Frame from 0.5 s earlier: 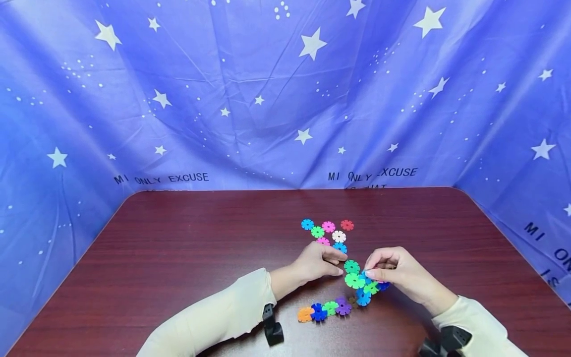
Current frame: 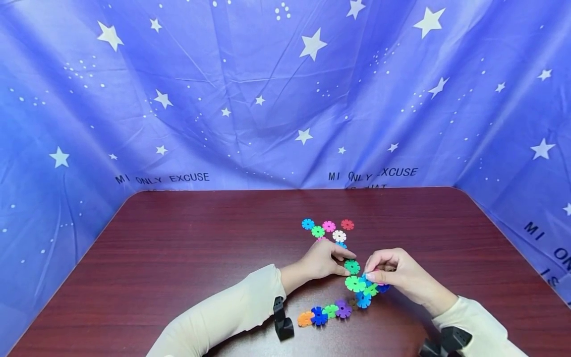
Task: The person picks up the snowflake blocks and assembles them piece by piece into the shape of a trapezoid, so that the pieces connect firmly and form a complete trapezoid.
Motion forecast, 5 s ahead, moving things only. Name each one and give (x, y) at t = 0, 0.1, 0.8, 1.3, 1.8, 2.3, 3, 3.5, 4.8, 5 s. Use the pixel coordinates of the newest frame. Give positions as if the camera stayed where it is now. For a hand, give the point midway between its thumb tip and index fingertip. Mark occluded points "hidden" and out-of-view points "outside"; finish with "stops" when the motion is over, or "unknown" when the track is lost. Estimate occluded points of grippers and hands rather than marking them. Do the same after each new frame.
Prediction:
multicolored snowflake block chain: (370, 290) (370, 290) (366, 284) (359, 281) (351, 278) (349, 276) (346, 279) (347, 277) (348, 291) (348, 292)
dark green snowflake block: (352, 267) (352, 267) (344, 263) (331, 257) (316, 260) (317, 262) (318, 260) (319, 258) (322, 267) (323, 267)
left hand: (359, 268) (359, 268) (351, 268) (336, 259) (320, 261) (322, 264) (322, 261) (323, 260) (325, 265) (326, 266)
right hand: (372, 278) (372, 277) (368, 270) (358, 265) (351, 261) (348, 260) (338, 264) (338, 261) (332, 276) (334, 276)

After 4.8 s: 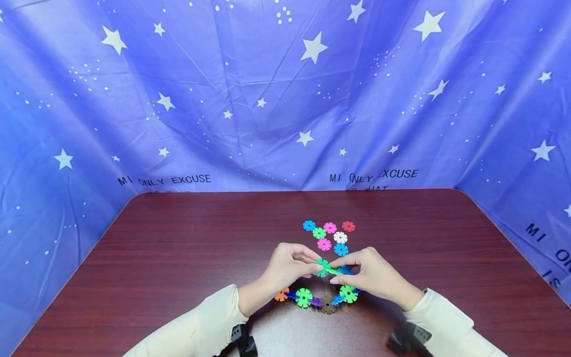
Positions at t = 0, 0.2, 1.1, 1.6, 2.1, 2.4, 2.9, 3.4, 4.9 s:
multicolored snowflake block chain: (349, 293) (350, 293) (356, 291) (356, 290) (356, 290) (356, 290) (355, 291) (353, 291) (364, 291)
pink snowflake block: (324, 245) (324, 245) (324, 245) (328, 239) (323, 246) (310, 251) (303, 261) (309, 263) (322, 266)
left hand: (326, 266) (327, 267) (326, 247) (331, 242) (330, 247) (317, 253) (307, 259) (314, 264) (327, 270)

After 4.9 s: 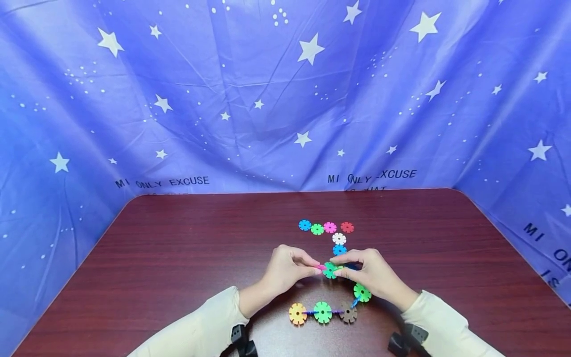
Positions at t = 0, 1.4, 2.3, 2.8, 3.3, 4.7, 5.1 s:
multicolored snowflake block chain: (362, 293) (377, 300) (378, 301) (378, 298) (375, 296) (369, 300) (369, 301)
dark green snowflake block: (331, 270) (348, 282) (349, 281) (347, 275) (343, 273) (340, 274) (338, 275)
pink snowflake block: (320, 268) (335, 278) (336, 277) (334, 269) (331, 267) stops
blue snowflake block: (340, 250) (340, 252) (331, 256) (315, 258) (315, 267) stops
left hand: (326, 271) (344, 252) (340, 258) (323, 257) (322, 266) (324, 259) (309, 231)
right hand: (337, 269) (347, 279) (347, 279) (345, 272) (341, 270) (335, 270) (335, 270)

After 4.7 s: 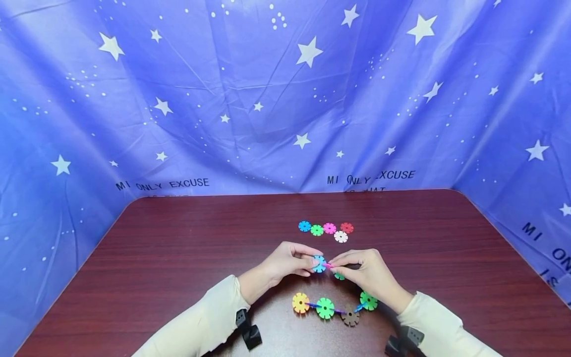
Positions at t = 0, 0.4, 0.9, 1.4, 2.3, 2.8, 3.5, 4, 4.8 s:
blue snowflake block: (304, 226) (304, 226) (304, 226) (305, 225) (297, 235) (300, 237) (293, 242) (296, 258) (302, 260)
left hand: (324, 260) (309, 232) (307, 222) (310, 225) (294, 233) (302, 236) (301, 246) (303, 260) (309, 261)

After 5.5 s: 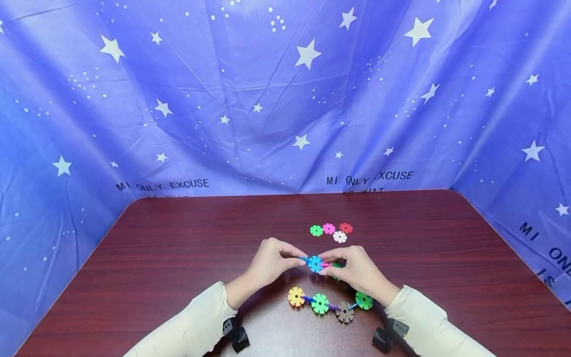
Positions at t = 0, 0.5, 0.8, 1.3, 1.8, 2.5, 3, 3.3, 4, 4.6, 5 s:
multicolored snowflake block chain: (363, 299) (367, 299) (367, 299) (368, 298) (370, 297) stops
light green snowflake block: (316, 230) (316, 230) (316, 230) (316, 230) (316, 230) (316, 230) (316, 230) (315, 230) (293, 238) (292, 250) (294, 256)
left hand: (312, 261) (314, 263) (314, 263) (315, 263) (315, 265) (318, 228) (323, 228) (321, 230) (301, 239) (298, 248) (298, 255)

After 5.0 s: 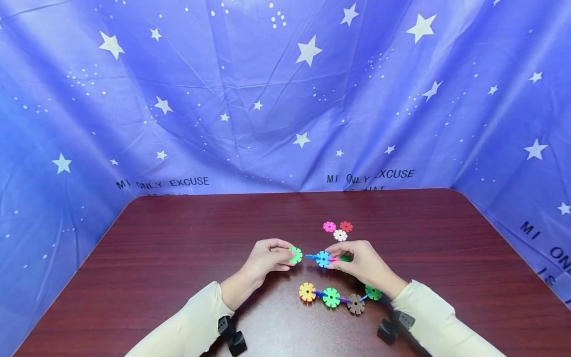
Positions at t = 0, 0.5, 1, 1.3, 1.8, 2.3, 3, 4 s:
multicolored snowflake block chain: (374, 293) (373, 292) (373, 295) (374, 298) (376, 298) (377, 298) (376, 300) (392, 307)
blue snowflake block: (323, 259) (321, 259) (324, 261) (326, 267) (330, 265) (330, 266) (327, 267) (343, 268)
blue snowflake block: (310, 257) (310, 257) (315, 257) (317, 259) (319, 257) (319, 258) (317, 258) (335, 257)
light green snowflake block: (294, 255) (298, 255) (302, 255) (305, 255) (309, 255) (308, 256) (308, 255) (324, 253)
left hand: (298, 253) (301, 253) (306, 254) (309, 254) (312, 253) (312, 255) (312, 252) (324, 231)

